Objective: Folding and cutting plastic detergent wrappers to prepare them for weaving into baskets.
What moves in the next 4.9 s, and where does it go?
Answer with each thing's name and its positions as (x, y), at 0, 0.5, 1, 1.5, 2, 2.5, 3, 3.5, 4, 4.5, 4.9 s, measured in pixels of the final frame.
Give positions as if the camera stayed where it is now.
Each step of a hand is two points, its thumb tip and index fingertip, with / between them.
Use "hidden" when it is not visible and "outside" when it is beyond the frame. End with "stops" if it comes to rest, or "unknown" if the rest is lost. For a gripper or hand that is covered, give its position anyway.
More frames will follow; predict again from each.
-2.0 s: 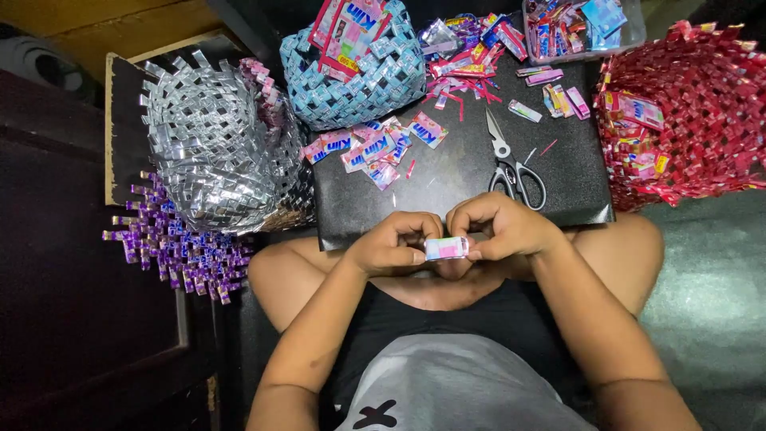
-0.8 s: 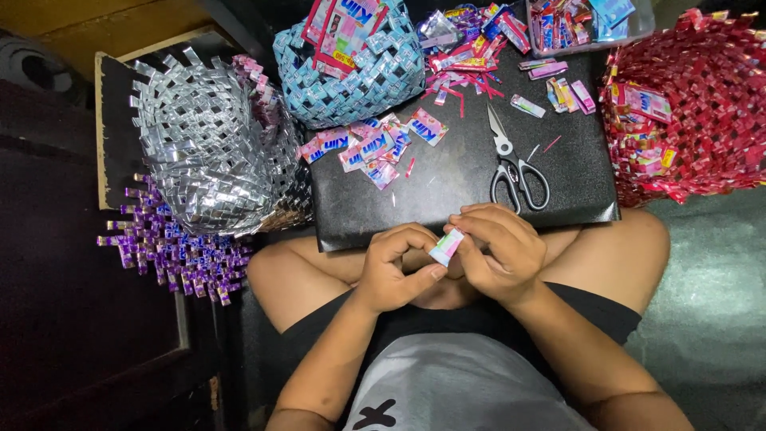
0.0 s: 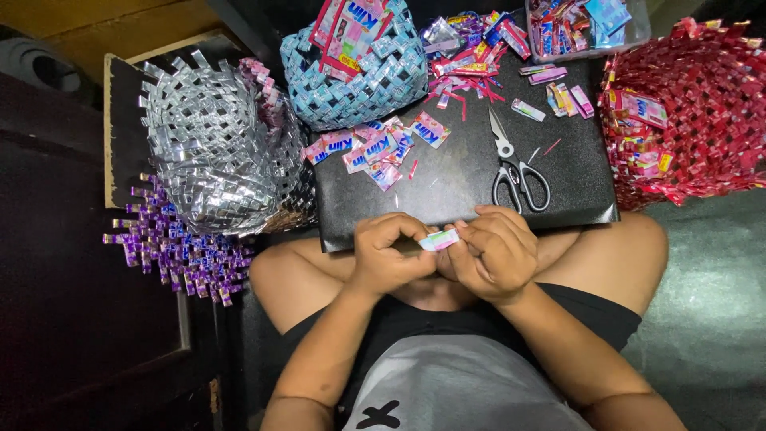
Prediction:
folded pink and white detergent wrapper: (439, 239) (437, 237) (449, 245) (433, 234) (431, 249) (433, 238) (450, 238) (442, 230) (430, 227) (420, 226) (434, 222)
left hand: (440, 247)/(421, 248) (429, 231)/(425, 222) (456, 258)/(435, 241) (419, 227)/(412, 234) (427, 234)/(422, 233) (422, 228)/(425, 223) (450, 250)/(439, 256) (440, 229)/(438, 228) (424, 219)/(420, 212) (420, 215)/(418, 210) (422, 224)/(424, 205)
right hand: (449, 231)/(457, 230) (441, 229)/(455, 227) (447, 236)/(456, 225) (434, 229)/(445, 213) (430, 263)/(436, 255) (439, 251)/(447, 243) (455, 224)/(455, 218) (450, 222)/(455, 216) (432, 243)/(445, 240) (428, 245)/(429, 241) (439, 243)/(439, 239)

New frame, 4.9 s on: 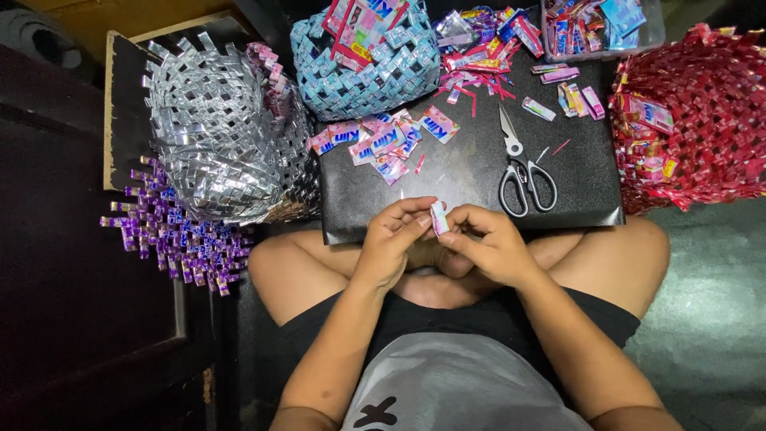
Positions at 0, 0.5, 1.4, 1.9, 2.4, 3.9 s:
folded pink and white detergent wrapper: (439, 218) (433, 219) (434, 221) (462, 244) (452, 226) (447, 224)
left hand: (427, 220)/(430, 200) (429, 225)/(419, 197) (425, 216)/(427, 210) (466, 263)/(455, 261) (449, 235)/(454, 254) (450, 235)/(440, 225)
right hand: (444, 239)/(445, 236) (446, 233)/(440, 235) (442, 228)/(447, 220) (459, 224)/(470, 223) (455, 225)/(462, 217) (451, 219)/(454, 210)

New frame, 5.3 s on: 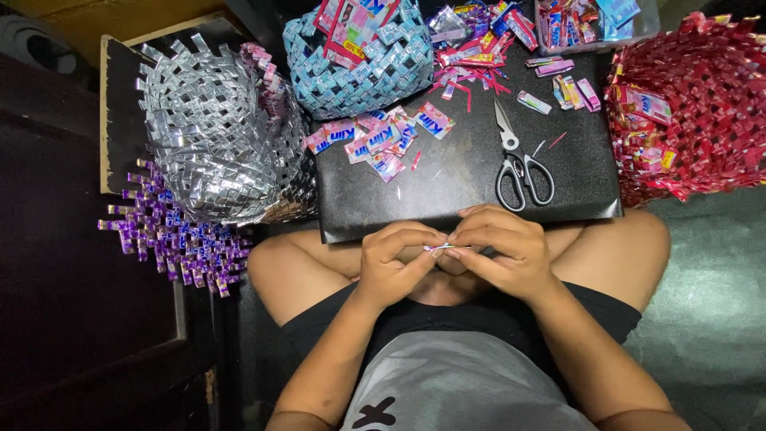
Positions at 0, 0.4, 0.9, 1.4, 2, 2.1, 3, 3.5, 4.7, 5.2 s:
folded pink and white detergent wrapper: (439, 247) (442, 235) (439, 233) (432, 230) (436, 230) (436, 230) (458, 241) (453, 247) (442, 284) (435, 270)
left hand: (440, 247)/(444, 241) (437, 238)/(428, 236) (444, 241)/(434, 245) (434, 232)/(433, 228) (425, 227)/(431, 213) (424, 229)/(430, 217) (460, 254)/(450, 248) (458, 268)/(437, 245) (428, 280)/(431, 272) (430, 279)/(427, 265)
right hand: (449, 248)/(453, 246) (458, 231)/(459, 230) (457, 238)/(452, 238) (446, 229)/(450, 222) (445, 222)/(451, 226) (445, 223)/(450, 226) (457, 230)/(470, 237) (457, 229)/(477, 230) (454, 279)/(461, 292) (449, 263)/(459, 281)

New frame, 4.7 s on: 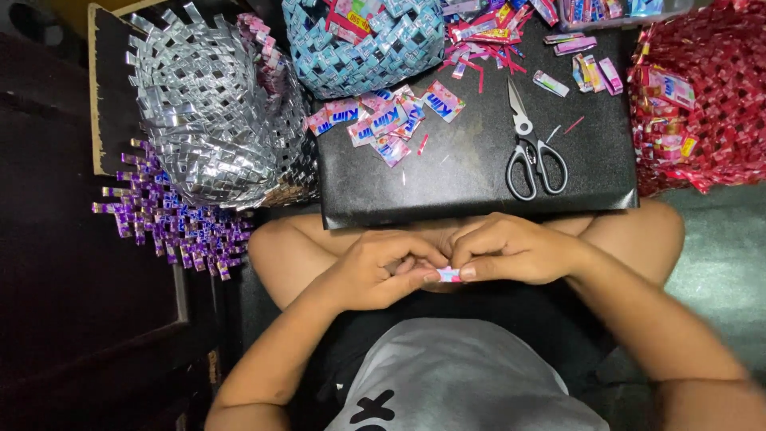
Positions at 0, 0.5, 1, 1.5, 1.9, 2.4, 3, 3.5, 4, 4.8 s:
folded pink and white detergent wrapper: (448, 275) (440, 261) (437, 236) (443, 248) (438, 250) (445, 227) (442, 229) (448, 247) (441, 232) (438, 213)
left hand: (433, 272)/(437, 264) (434, 270)/(432, 255) (440, 243)/(436, 234) (437, 244)/(429, 256) (422, 247)/(422, 264) (446, 242)/(447, 251) (432, 237)/(433, 257) (433, 245)/(425, 257) (422, 237)/(423, 246) (433, 222)/(424, 232)
right hand: (460, 271)/(467, 284) (455, 254)/(465, 273) (451, 242)/(443, 230) (442, 230)/(458, 251) (445, 229)/(460, 255) (445, 220)/(443, 214) (449, 234)/(444, 215) (463, 268)/(467, 261) (439, 237)/(451, 234) (441, 199)/(444, 199)

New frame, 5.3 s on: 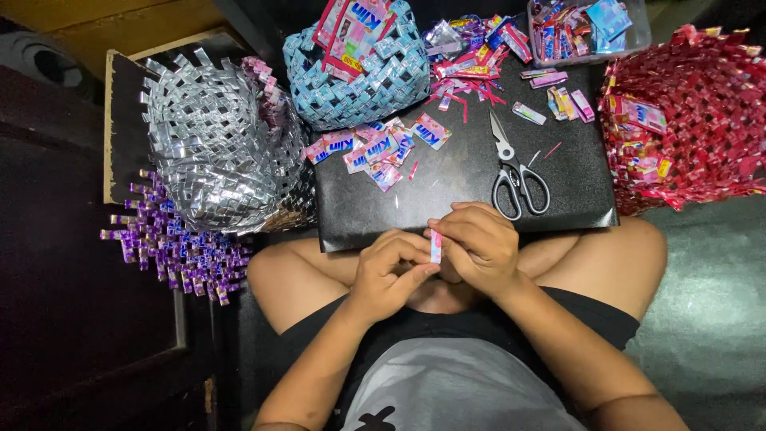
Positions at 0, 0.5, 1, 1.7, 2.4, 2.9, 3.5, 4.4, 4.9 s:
folded pink and white detergent wrapper: (436, 245) (430, 247) (447, 237) (443, 227) (446, 232) (442, 236) (444, 236) (446, 238) (453, 242)
left hand: (435, 261)/(421, 255) (442, 265)/(416, 249) (450, 251)/(441, 227) (423, 227)/(432, 223) (433, 233)/(438, 230) (446, 245)/(445, 227) (449, 243)/(446, 229) (435, 238)/(439, 233) (448, 257)/(442, 260)
right hand: (436, 231)/(435, 230) (438, 228)/(436, 227) (461, 233)/(454, 229) (451, 235)/(443, 221) (458, 237)/(452, 226) (460, 243)/(454, 227) (453, 236)/(451, 225) (456, 229)/(460, 228) (456, 225)/(449, 223)

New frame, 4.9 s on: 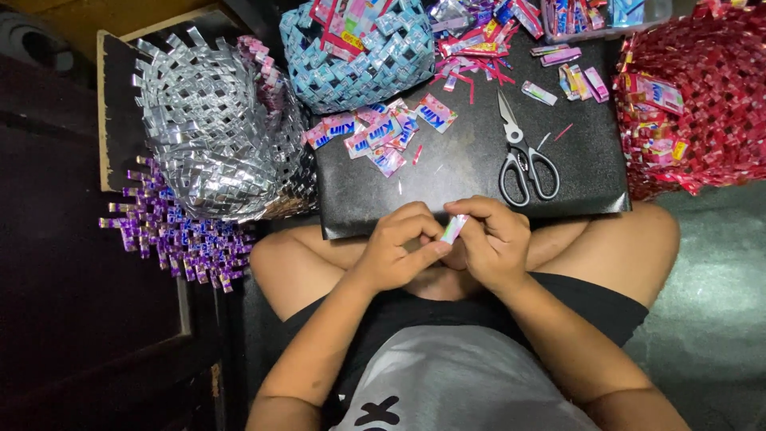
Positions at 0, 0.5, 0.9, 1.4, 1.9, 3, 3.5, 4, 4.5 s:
folded pink and white detergent wrapper: (454, 229) (430, 225) (439, 220) (429, 214) (431, 212) (435, 216) (448, 216) (441, 225) (441, 224)
left hand: (448, 245)/(443, 247) (435, 241)/(423, 249) (444, 234)/(433, 241) (432, 228)/(425, 231) (437, 230)/(427, 230) (440, 225)/(432, 239) (412, 237)/(451, 212) (372, 235)/(453, 219) (438, 245)/(443, 238)
right hand: (457, 211)/(449, 209) (446, 214)/(449, 206) (447, 231)/(447, 233) (441, 228)/(440, 229) (441, 222)/(436, 223) (471, 200)/(435, 209) (473, 222)/(434, 223) (484, 239)/(426, 231) (499, 229)/(423, 211)

